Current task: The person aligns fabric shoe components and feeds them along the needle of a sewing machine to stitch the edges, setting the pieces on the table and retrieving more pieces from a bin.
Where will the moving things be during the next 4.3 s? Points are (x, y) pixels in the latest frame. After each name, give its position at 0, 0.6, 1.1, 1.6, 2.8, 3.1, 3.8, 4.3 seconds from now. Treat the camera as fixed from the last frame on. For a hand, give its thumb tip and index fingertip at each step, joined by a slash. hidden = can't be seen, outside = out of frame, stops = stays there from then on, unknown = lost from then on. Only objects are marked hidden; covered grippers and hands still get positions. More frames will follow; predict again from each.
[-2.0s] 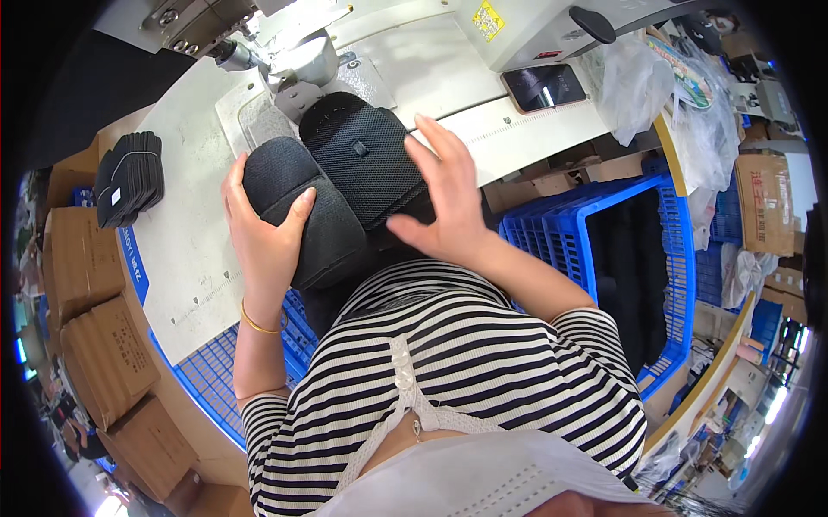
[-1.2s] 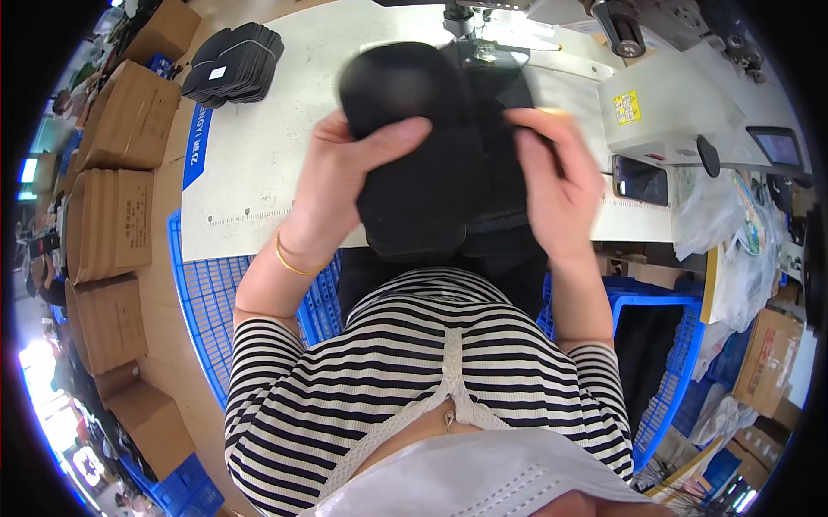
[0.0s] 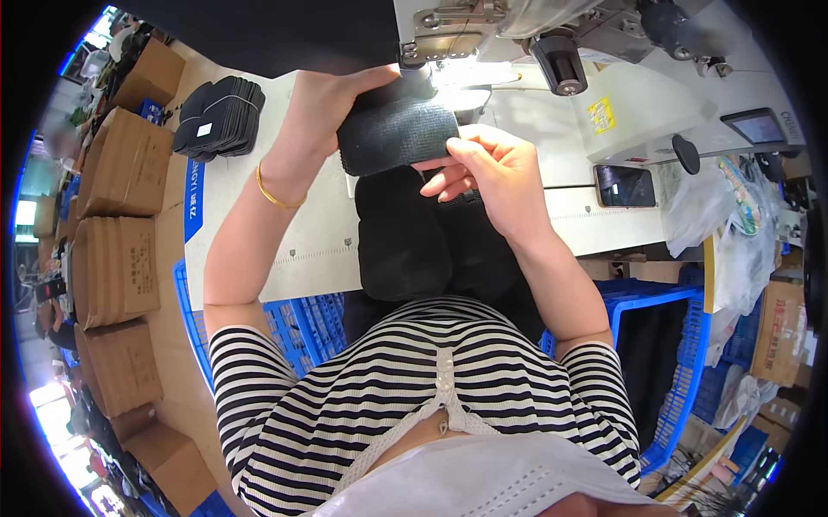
black fabric shoe tongue: (395, 119) (388, 109) (411, 103) (415, 98) (383, 77) (380, 72) (401, 101) (398, 124)
left hand: (394, 72)/(387, 56) (389, 67)/(380, 50) (407, 152)/(411, 123) (406, 150)/(418, 121) (400, 131)/(419, 104) (406, 125)/(419, 102) (368, 108)/(392, 83) (392, 180)/(411, 154)
right hand: (454, 140)/(436, 151) (436, 137)/(426, 152) (435, 154)/(416, 127) (432, 165)/(412, 125) (416, 160)/(404, 103) (414, 159)/(406, 102) (430, 151)/(418, 113) (432, 178)/(415, 189)

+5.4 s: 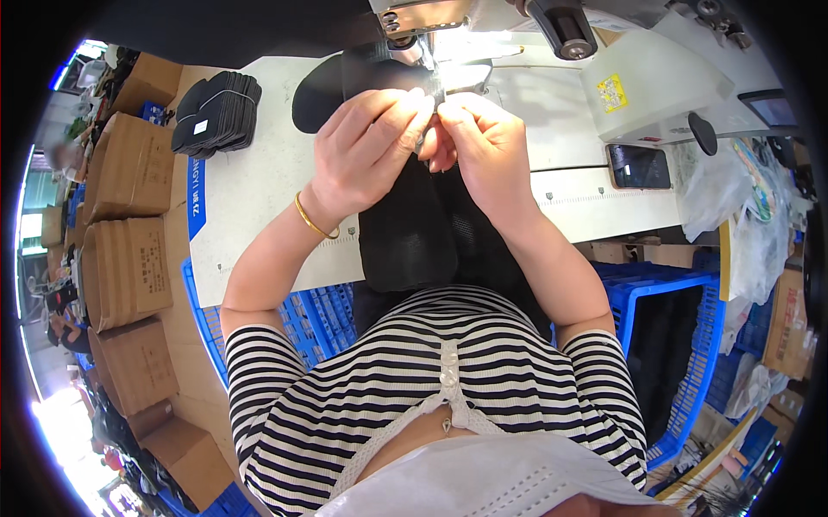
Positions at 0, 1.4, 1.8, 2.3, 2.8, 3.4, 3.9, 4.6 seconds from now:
black fabric shoe tongue: (356, 78) (361, 66) (368, 87) (389, 109) (379, 80) (397, 109) hidden hidden
black fabric shoe tongue: (406, 226) (406, 226) (406, 226) (406, 226) (406, 226) (406, 226) (406, 226) (387, 158)
left hand: (401, 125)/(423, 105) (411, 114)/(424, 83) (343, 97)/(365, 59) (404, 158)/(425, 125) (409, 110)/(421, 90) (326, 75)/(329, 58) (397, 166)/(373, 127) (390, 150)/(384, 120)
right hand: (444, 110)/(428, 131) (438, 146)/(422, 154) (436, 129)/(428, 139) (439, 150)/(425, 151) (439, 121)/(421, 125) (458, 166)/(487, 116) (485, 181)/(512, 146) (455, 142)/(437, 129)

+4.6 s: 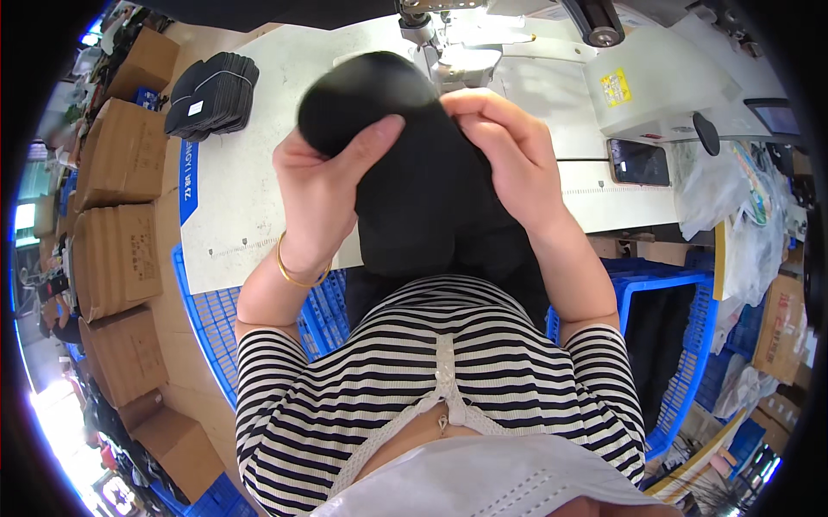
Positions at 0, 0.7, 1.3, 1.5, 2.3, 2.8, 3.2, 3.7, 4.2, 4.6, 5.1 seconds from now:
black fabric shoe tongue: (395, 136) (389, 101) (394, 80) (411, 89) (419, 68) (397, 64) (389, 54) (367, 37) (356, 44) (402, 71) (384, 87)
left hand: (395, 129)/(390, 99) (376, 55)/(371, 39) (380, 47)/(372, 23) (418, 98)/(404, 55) (407, 99)/(420, 80) (401, 133)/(422, 100) (397, 118)/(415, 87) (407, 94)/(418, 68) (414, 96)/(421, 75) (377, 73)/(406, 48) (403, 129)/(426, 87)
right hand: (461, 125)/(444, 111) (461, 130)/(455, 121) (454, 99)/(439, 104) (452, 102)/(439, 98) (439, 120)/(413, 97) (419, 137)/(400, 99) (412, 124)/(397, 83) (408, 116)/(399, 64) (415, 115)/(406, 60) (420, 107)/(406, 71) (435, 138)/(413, 128)

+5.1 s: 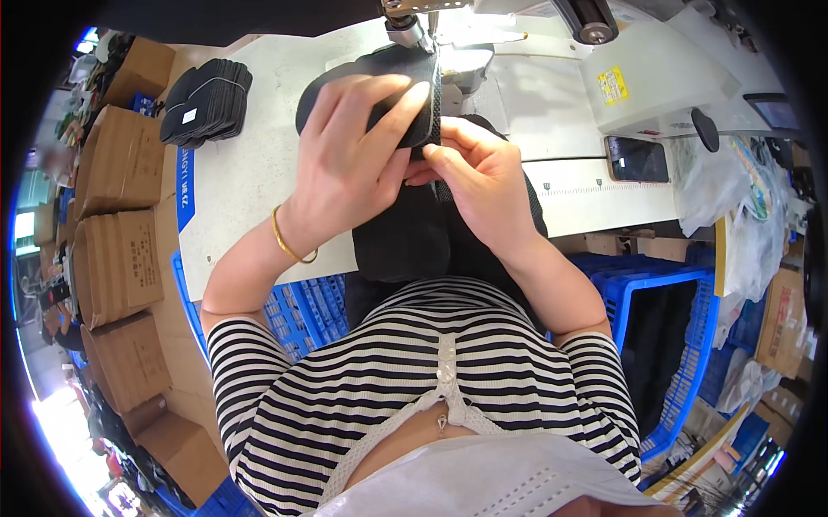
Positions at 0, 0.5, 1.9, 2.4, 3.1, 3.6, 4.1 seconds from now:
black fabric shoe tongue: (375, 90) (374, 104) (333, 59) (348, 49) (377, 92) (372, 68) (373, 55)
left hand: (395, 133)/(417, 91) (400, 169)/(426, 151) (404, 88)/(415, 62) (402, 82)/(419, 62) (397, 141)/(419, 108) (415, 120)/(424, 102) (412, 109)/(432, 75)
right hand: (428, 142)/(406, 132) (440, 149)/(425, 162) (437, 110)/(418, 122) (434, 121)/(416, 129) (425, 140)/(405, 134) (442, 119)/(418, 121) (436, 112)/(415, 106)

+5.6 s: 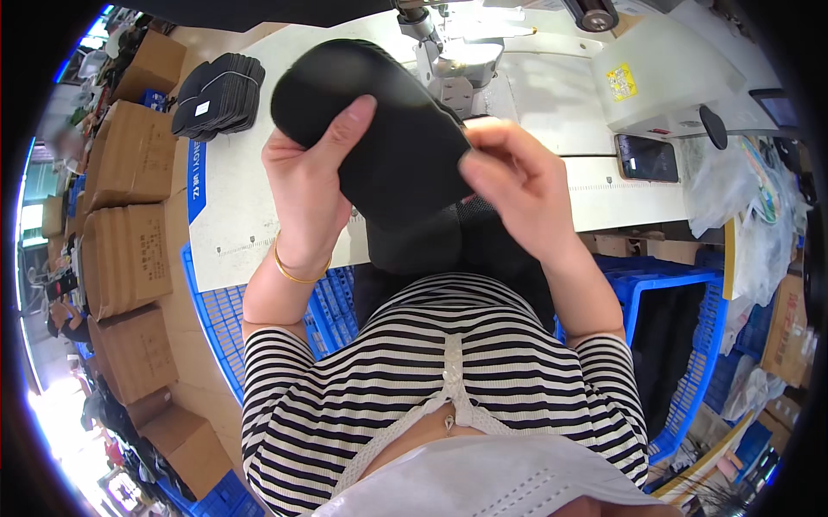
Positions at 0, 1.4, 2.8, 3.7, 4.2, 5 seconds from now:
black fabric shoe tongue: (375, 132) (402, 74) (391, 44) (377, 29) (371, 56) (387, 92)
left hand: (363, 105)/(353, 78) (386, 42)/(369, 15) (408, 105)/(427, 73) (414, 81)/(427, 57) (405, 106)/(431, 77) (418, 160)/(436, 137)
right hand: (468, 159)/(453, 146) (447, 99)/(437, 86) (429, 120)/(414, 70) (444, 123)/(427, 71) (433, 125)/(410, 90) (451, 140)/(437, 161)

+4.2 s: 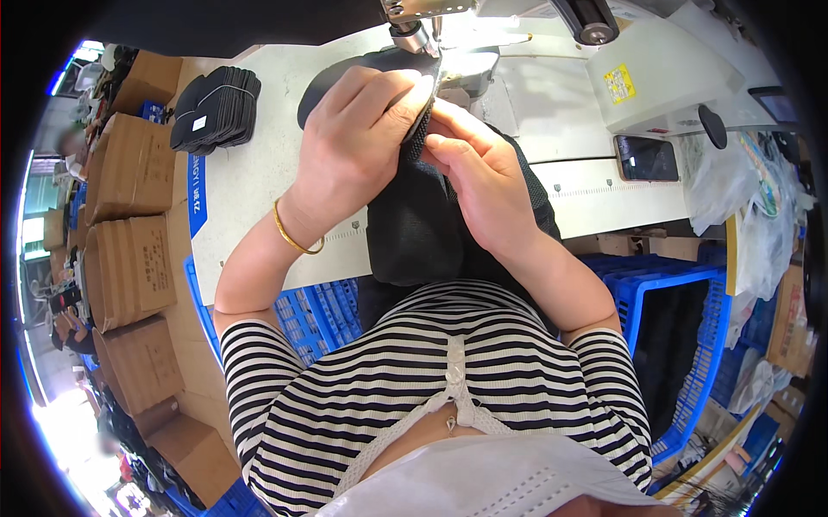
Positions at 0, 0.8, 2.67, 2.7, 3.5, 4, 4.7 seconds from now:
black fabric shoe tongue: (366, 71) (384, 107) (371, 46) (374, 44) (381, 78) (379, 71) (379, 58)
left hand: (403, 120)/(428, 91) (418, 174)/(435, 152) (411, 88)/(422, 66) (409, 88)/(421, 66) (406, 128)/(425, 104) (421, 130)/(435, 98) (419, 116)/(431, 76)
right hand: (431, 139)/(407, 103) (450, 154)/(437, 175) (442, 133)/(425, 145) (443, 133)/(425, 145) (423, 132)/(417, 149) (445, 126)/(424, 128) (437, 113)/(418, 116)

